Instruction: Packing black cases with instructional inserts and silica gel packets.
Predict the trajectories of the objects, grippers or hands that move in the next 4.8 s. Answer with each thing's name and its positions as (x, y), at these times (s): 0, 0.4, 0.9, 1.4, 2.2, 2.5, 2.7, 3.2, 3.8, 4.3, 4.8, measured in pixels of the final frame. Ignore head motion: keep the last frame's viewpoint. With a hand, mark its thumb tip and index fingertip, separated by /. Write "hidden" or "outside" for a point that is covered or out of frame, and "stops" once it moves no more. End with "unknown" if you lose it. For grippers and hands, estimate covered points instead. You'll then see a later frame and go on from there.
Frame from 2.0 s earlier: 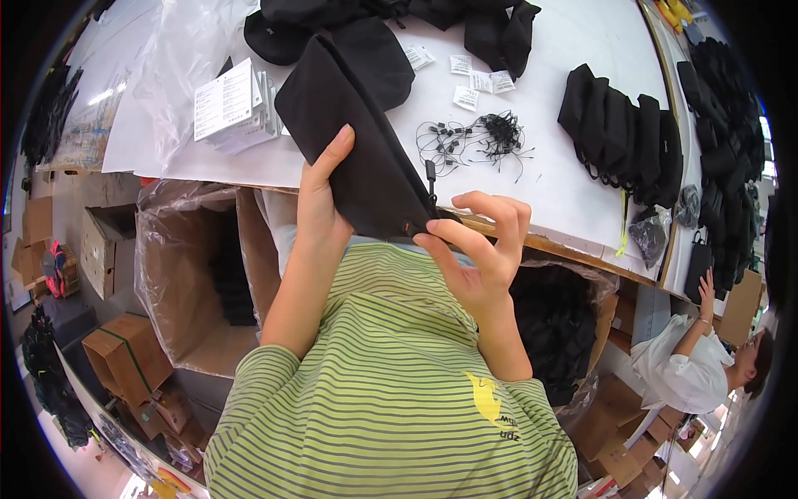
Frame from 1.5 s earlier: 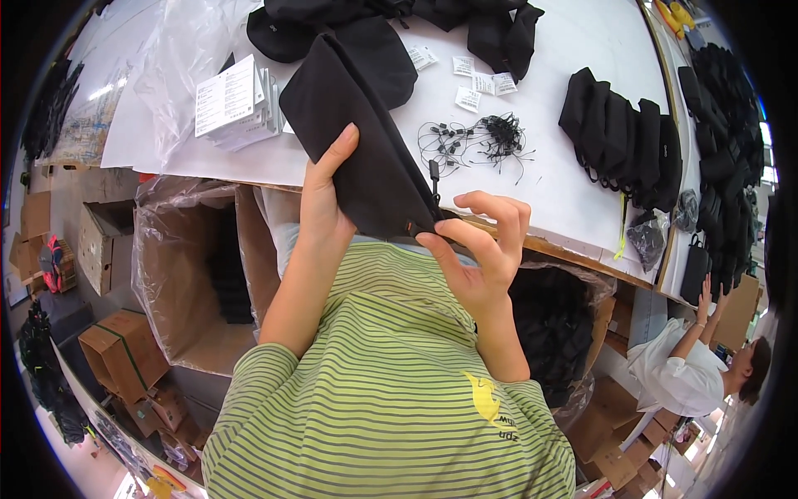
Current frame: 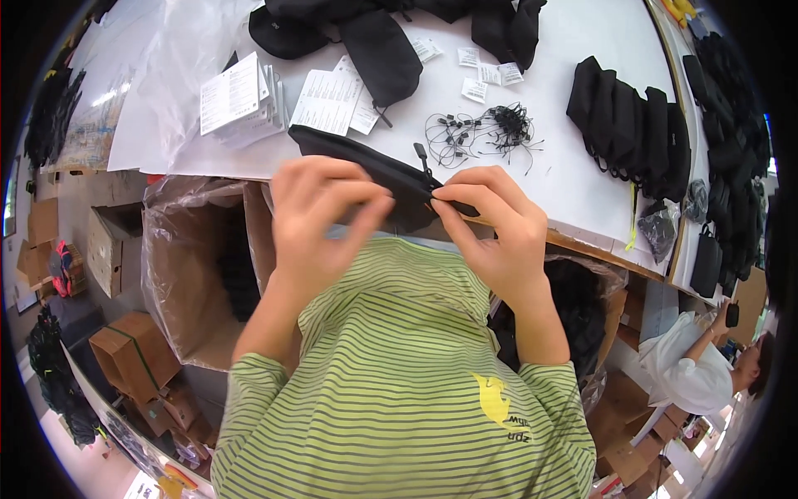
black zip pouch: (378, 178) (389, 195) (399, 191) (405, 200) (642, 100) (624, 103) stops
black and white instruction tag: (324, 101) (324, 101) (324, 101) (324, 101) (324, 101) (324, 101) (324, 101) (328, 99) (335, 71) (428, 154) (419, 171)
thin black tag string: hidden hidden hidden hidden hidden hidden hidden (545, 120) (569, 82) (505, 110) (431, 149)
left hand: (378, 204)/(374, 183) (396, 208)/(403, 199) (392, 203)/(393, 191) (398, 209)/(405, 202) (334, 219)/(329, 220) (344, 200)/(346, 198) (306, 152)/(304, 136) (338, 120)/(305, 88) (325, 84)/(307, 66) (402, 140)/(422, 131) (425, 169)/(422, 152)
right hand: (446, 203)/(453, 193) (432, 213)/(441, 207) (446, 209)/(454, 203) (436, 215)/(439, 208) (661, 152)/(658, 149) (618, 150)/(626, 155) (536, 166)/(541, 160) (562, 123)/(566, 117) (599, 81)/(602, 80) (455, 142)/(461, 136) (436, 154)/(441, 150)

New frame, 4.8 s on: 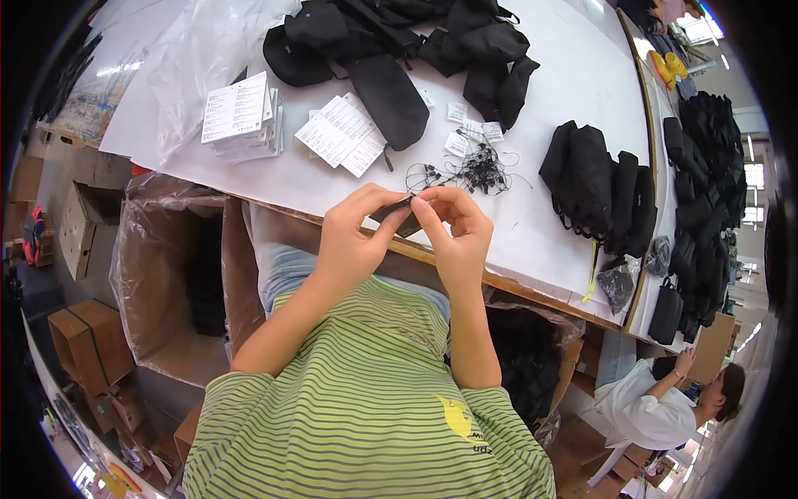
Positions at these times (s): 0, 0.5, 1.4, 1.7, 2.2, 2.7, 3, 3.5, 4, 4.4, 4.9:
black zip pouch: (390, 101) (390, 101) (390, 101) (390, 101) (441, 100) (423, 174) (423, 176) stops
black and white instruction tag: (398, 216) (395, 218) (405, 253) (404, 235) (440, 238) (441, 284) (451, 259) hidden hidden hidden hidden
thin black tag string: (411, 197) (413, 202) (411, 229) (417, 207) (420, 222) (422, 236) (423, 245) (419, 239) (423, 247) (420, 256) (409, 257)
left hand: (403, 214)/(402, 198) (399, 218)/(400, 203) (408, 234)/(407, 234) (415, 195)/(410, 189) (413, 70)/(407, 56) (402, 239)/(430, 239) (395, 235)/(401, 225) (387, 220)/(387, 213) (410, 253)/(409, 247) (408, 261)/(406, 255) (408, 266)/(401, 260)
right hand: (415, 202)/(420, 199) (414, 212)/(422, 206) (415, 242)/(418, 235) (423, 229)/(423, 234) (448, 254)/(448, 259) (442, 290)/(442, 289) (432, 255)/(435, 253) (424, 247)/(431, 245) (437, 245)/(439, 246) (430, 251)/(431, 254) (417, 257)/(424, 260)

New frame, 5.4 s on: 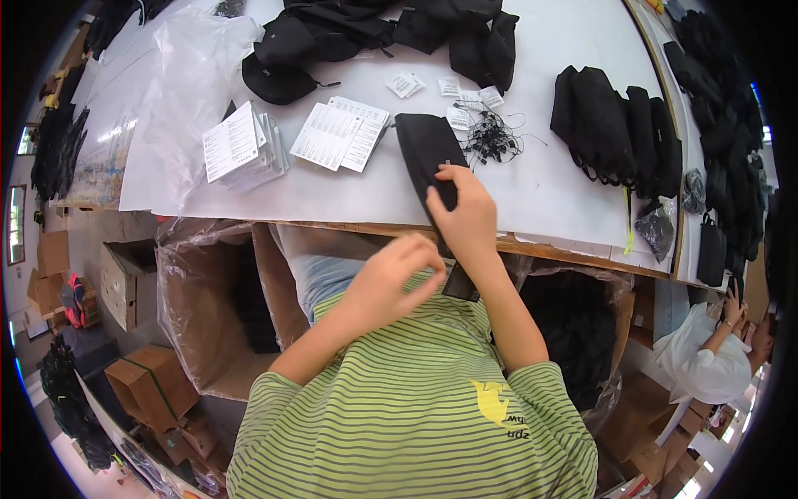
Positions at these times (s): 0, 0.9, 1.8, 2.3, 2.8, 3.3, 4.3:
black zip pouch: (433, 162) (419, 218) (410, 194) (412, 181) (419, 211) (438, 255) (422, 263)
black and white instruction tag: (459, 282) hidden (452, 257) (448, 247) (588, 207) (548, 174) hidden
thin black tag string: hidden hidden (463, 226) (467, 214) (532, 206) (524, 224) hidden
left hand: (435, 278)/(436, 265) (405, 232)/(418, 218) (406, 232)/(412, 183) (411, 202)/(406, 189) (404, 224)/(395, 208) (417, 279)/(410, 262) (416, 86)/(401, 78)
right hand: (430, 192)/(441, 178) (455, 235)/(453, 221) (457, 263)/(481, 228) (446, 255)/(465, 224) (599, 222)/(578, 199) (560, 173)/(546, 187) (445, 304)/(462, 293)

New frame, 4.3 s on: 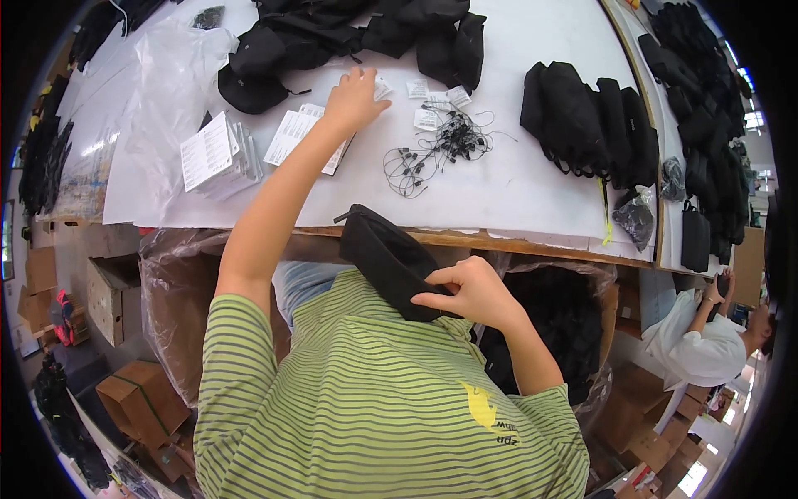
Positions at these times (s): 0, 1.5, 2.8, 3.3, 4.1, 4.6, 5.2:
black zip pouch: (394, 262) (357, 176) (346, 217) (320, 190) (580, 91) stops
tangle of black tag strings: (460, 136) (460, 136) (460, 136) (460, 136) (460, 136) (460, 136) (491, 134)
thin black tag string: hidden hidden hidden hidden hidden (484, 117) (549, 123)
left hand: (388, 92)/(374, 85) (330, 222)/(319, 154) (355, 201)/(375, 194) (324, 175)/(340, 174) (220, 148)/(191, 135) (211, 142)/(182, 128) (208, 116)/(206, 123)
right hand: (420, 303)/(437, 292) (417, 240)/(417, 222) (392, 254)/(393, 242) (383, 262)/(383, 234) (593, 143)/(603, 138) (490, 117)/(495, 116) (596, 93)/(593, 92)

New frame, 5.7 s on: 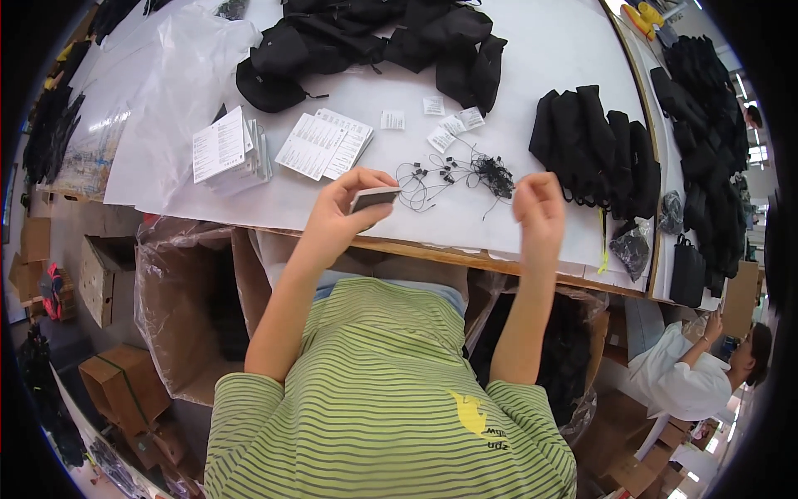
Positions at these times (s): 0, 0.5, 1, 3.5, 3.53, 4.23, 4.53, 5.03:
black zip pouch: hidden hidden hidden (436, 139) (432, 147) (421, 162) stops
black and white instruction tag: (374, 198) (395, 224) (411, 234) (460, 255) (461, 254) (471, 236) (479, 210) (451, 212)
thin black tag string: (503, 182) (436, 215) (436, 211) (486, 226) (487, 224) (488, 212) (449, 215) (420, 226)
left hand: (392, 211)/(385, 194) (409, 225)/(402, 210) (419, 232)/(411, 219) (410, 108)/(411, 98) (408, 120)/(406, 106) (436, 202)/(448, 194) (432, 222)/(437, 213) (403, 231)/(398, 223)
right hand: (523, 183)/(522, 183) (443, 218)/(447, 219) (437, 226)/(444, 224) (481, 250)/(482, 247) (482, 250)/(483, 247) (488, 229)/(488, 231) (456, 218)/(459, 216) (418, 232)/(418, 227)

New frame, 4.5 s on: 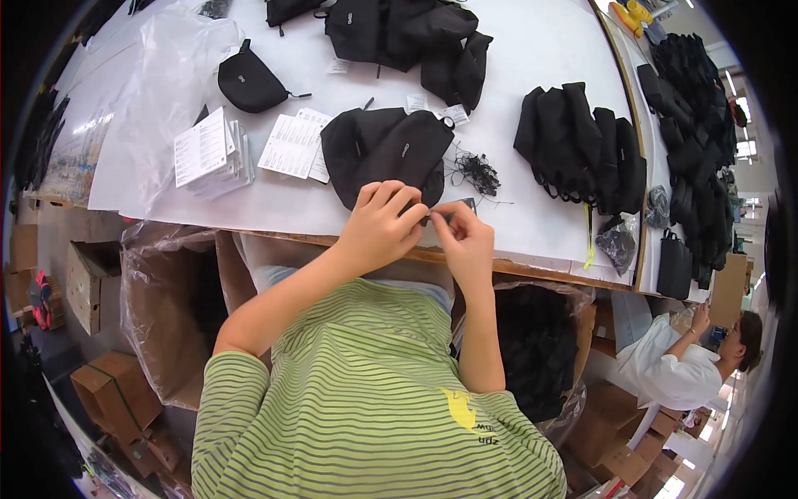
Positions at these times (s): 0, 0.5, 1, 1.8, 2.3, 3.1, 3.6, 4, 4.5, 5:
black zip pouch: (397, 182) (387, 190) (390, 200) (389, 203) (389, 203) (389, 203) (389, 203) (394, 206) (437, 221) (414, 246)
black and white instruction tag: (461, 208) (434, 211) (431, 225) (425, 229) (411, 254) (407, 271) (408, 284) (427, 258) (444, 249) (429, 301)
thin black tag string: (431, 213) (403, 225) (402, 229) (398, 236) (406, 241) (404, 254) (405, 265) hidden hidden hidden
left hand: (415, 221)/(420, 211) (386, 231)/(381, 223) (383, 240)/(385, 232) (386, 240)/(388, 232) (395, 243)/(392, 243) (398, 255)/(390, 254) (400, 264)/(390, 254) (409, 276)/(404, 270) (395, 226)/(401, 207) (378, 260)/(387, 243)
right hand: (439, 216)/(442, 214) (401, 231)/(401, 226) (403, 244)/(403, 236) (403, 251)/(410, 240) (412, 239)/(410, 242) (410, 253)/(412, 250) (409, 267)/(411, 263) (420, 201)/(432, 188) (490, 206)/(472, 178) (470, 243)/(456, 199)

